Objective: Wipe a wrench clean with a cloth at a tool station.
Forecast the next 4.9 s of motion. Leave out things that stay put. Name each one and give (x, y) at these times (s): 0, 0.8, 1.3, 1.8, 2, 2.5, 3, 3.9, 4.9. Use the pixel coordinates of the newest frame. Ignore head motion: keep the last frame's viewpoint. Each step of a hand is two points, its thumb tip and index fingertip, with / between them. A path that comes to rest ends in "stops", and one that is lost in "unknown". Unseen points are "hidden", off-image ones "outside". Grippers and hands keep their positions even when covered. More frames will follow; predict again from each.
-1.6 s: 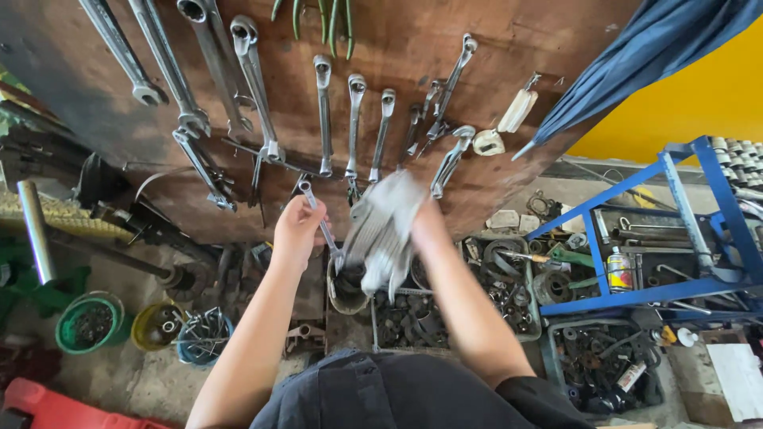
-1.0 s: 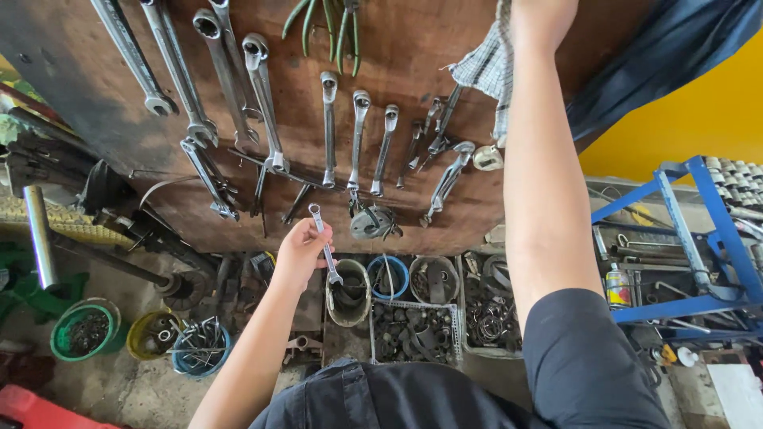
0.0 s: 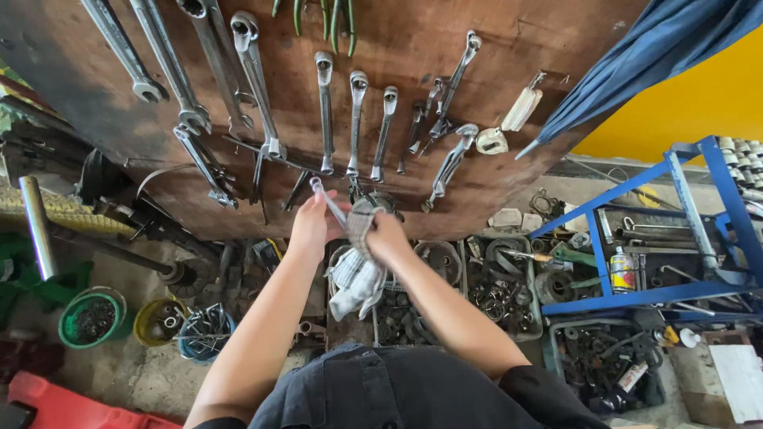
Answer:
white checked cloth: (359, 265) (493, 156) (483, 53) (487, 60) (495, 52) (501, 71) (372, 252) (424, 176) (485, 59)
small silver combination wrench: (333, 207) (303, 217) (310, 219) (309, 219) (310, 220) (319, 208) (336, 199) (470, 92) hidden
silver combination wrench: hidden hidden hidden hidden hidden (565, 3) (366, 184) (442, 79) hidden
left hand: (322, 195)/(335, 192) (297, 204)/(305, 198) (307, 208)/(314, 200) (305, 207)/(312, 199) (307, 207)/(315, 203) (318, 198)/(324, 197) (334, 188)/(340, 187) (352, 177)/(349, 155) (290, 194)/(306, 194)
right hand: (352, 225)/(353, 217) (510, 112)/(498, 116) outside outside outside (526, 14)/(512, 20) (372, 211)/(368, 211) (455, 122)/(438, 137) outside

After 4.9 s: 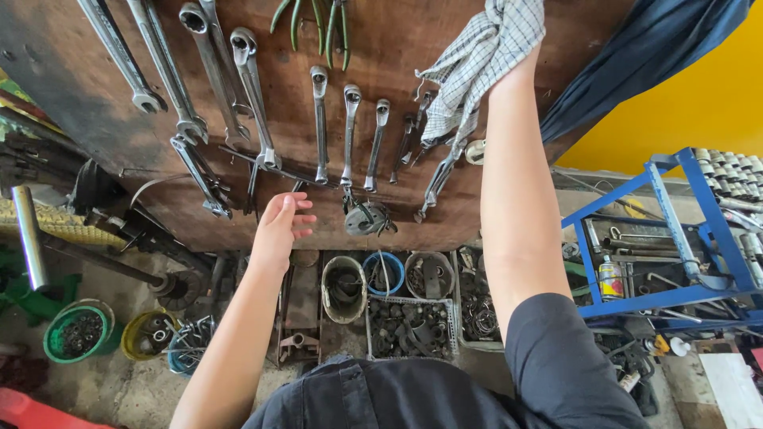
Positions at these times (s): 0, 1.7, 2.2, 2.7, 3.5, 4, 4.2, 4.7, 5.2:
white checked cloth: (479, 66) (490, 92) (489, 127) (473, 140) (377, 255) (352, 244) (355, 247) (365, 246) (350, 264)
small silver combination wrench: hidden (544, 12) (550, 50) (517, 52) (344, 226) (334, 251) (340, 251) (330, 244) (337, 244)
right hand: (525, 1)/(510, 5) (529, 33)/(511, 48) (529, 67)/(508, 89) (498, 79)/(476, 103) (354, 224)/(348, 226) (340, 228)/(341, 235) (355, 210)/(353, 217) (353, 236)/(345, 229) (359, 217)/(350, 226)

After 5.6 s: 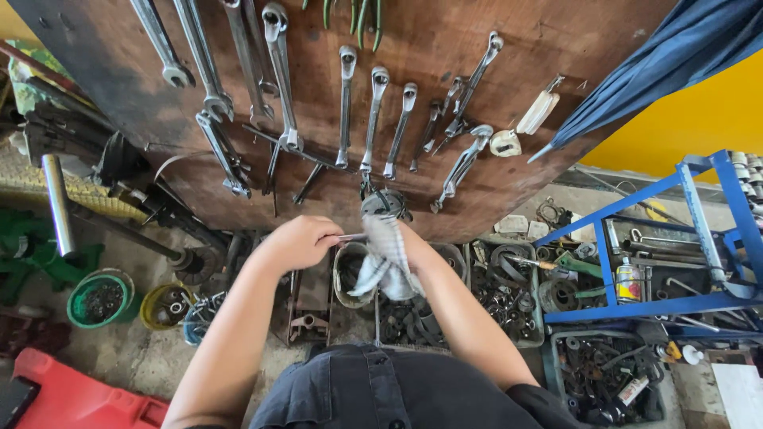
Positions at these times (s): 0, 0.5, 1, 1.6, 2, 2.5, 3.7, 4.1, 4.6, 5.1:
white checked cloth: (384, 256) (382, 247) (375, 246) (382, 240) (380, 239) (374, 245) (367, 250) (368, 247) (375, 240) (371, 250)
small silver combination wrench: (351, 237) (355, 243) (350, 217) (354, 228) (355, 228) (359, 223) (344, 201) (338, 201) (342, 207) (335, 201)
left hand: (339, 240)/(342, 238) (343, 246)/(348, 242) (343, 229)/(350, 226) (343, 235)/(350, 227) (352, 236)/(355, 232) (357, 227)/(358, 222) (349, 196)/(357, 202) (329, 185)/(338, 189) (328, 193)/(336, 196) (322, 189)/(331, 192)
right hand: (370, 222)/(368, 230) (368, 223)/(371, 239) (387, 198)/(374, 203) (383, 209)/(377, 200) (386, 197)/(373, 202) (375, 208)/(369, 203) (354, 226)/(351, 231) (374, 212)/(367, 212) (377, 207)/(370, 207) (371, 224)/(368, 215)

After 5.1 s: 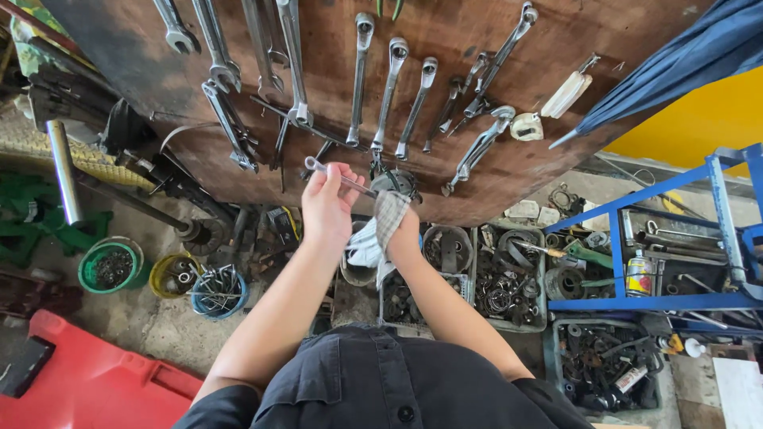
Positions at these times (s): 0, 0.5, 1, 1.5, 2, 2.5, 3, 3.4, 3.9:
white checked cloth: (380, 232) (377, 236) (394, 222) (381, 251) (370, 252) (394, 247) (508, 122) (559, 24) (533, 46)
small silver combination wrench: (346, 181) (344, 179) (355, 197) (341, 191) (361, 203) (350, 187) (336, 192) (332, 192) (330, 190)
left hand: (333, 168)/(342, 171) (334, 161)/(342, 167) (336, 190)/(344, 191) (344, 172)/(352, 179) (368, 208)/(373, 213) (341, 172)/(352, 174) (329, 171)/(341, 172) stops
right hand: (381, 206)/(379, 196) (388, 211)/(380, 201) (393, 199)/(394, 188) (390, 214)/(373, 210) (369, 217)/(358, 214) (391, 215)/(386, 220) (567, 59)/(555, 76) outside outside

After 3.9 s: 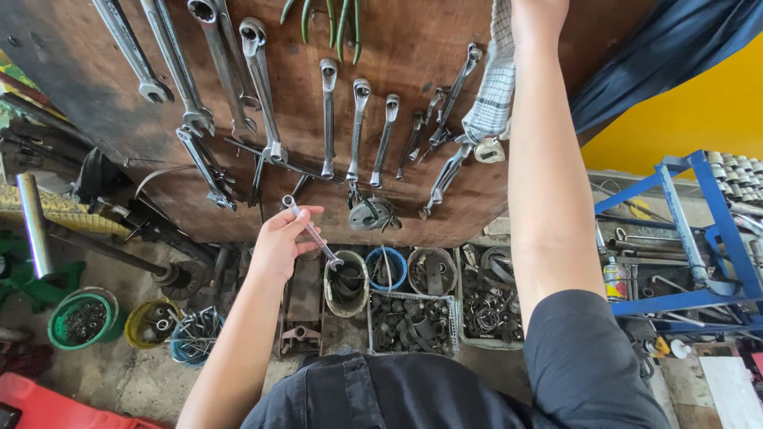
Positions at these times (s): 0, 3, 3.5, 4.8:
white checked cloth: (492, 86) hidden (383, 243) (486, 88)
small silver combination wrench: (312, 231) (321, 220) (360, 176) hidden
bunch of silver wrenches: hidden hidden (436, 180) (570, 4)
left hand: (305, 211)/(318, 211) (321, 203)/(333, 202) (361, 159)/(373, 161) (311, 177)/(332, 180)

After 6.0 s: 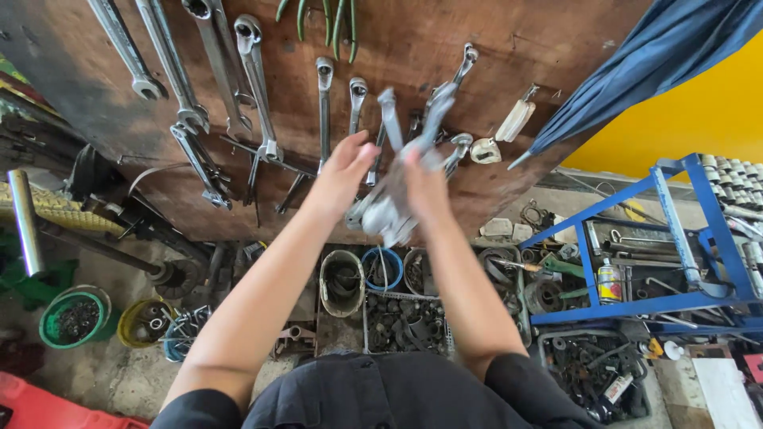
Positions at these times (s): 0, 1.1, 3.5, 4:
white checked cloth: (387, 209) (484, 98) hidden hidden
small silver combination wrench: (391, 122) (261, 220) (272, 217) (284, 213)
left hand: (367, 149)/(372, 139) (255, 197)/(272, 197) (269, 192)/(287, 193) (280, 190)/(298, 191)
right hand: (413, 147)/(405, 154) outside unknown

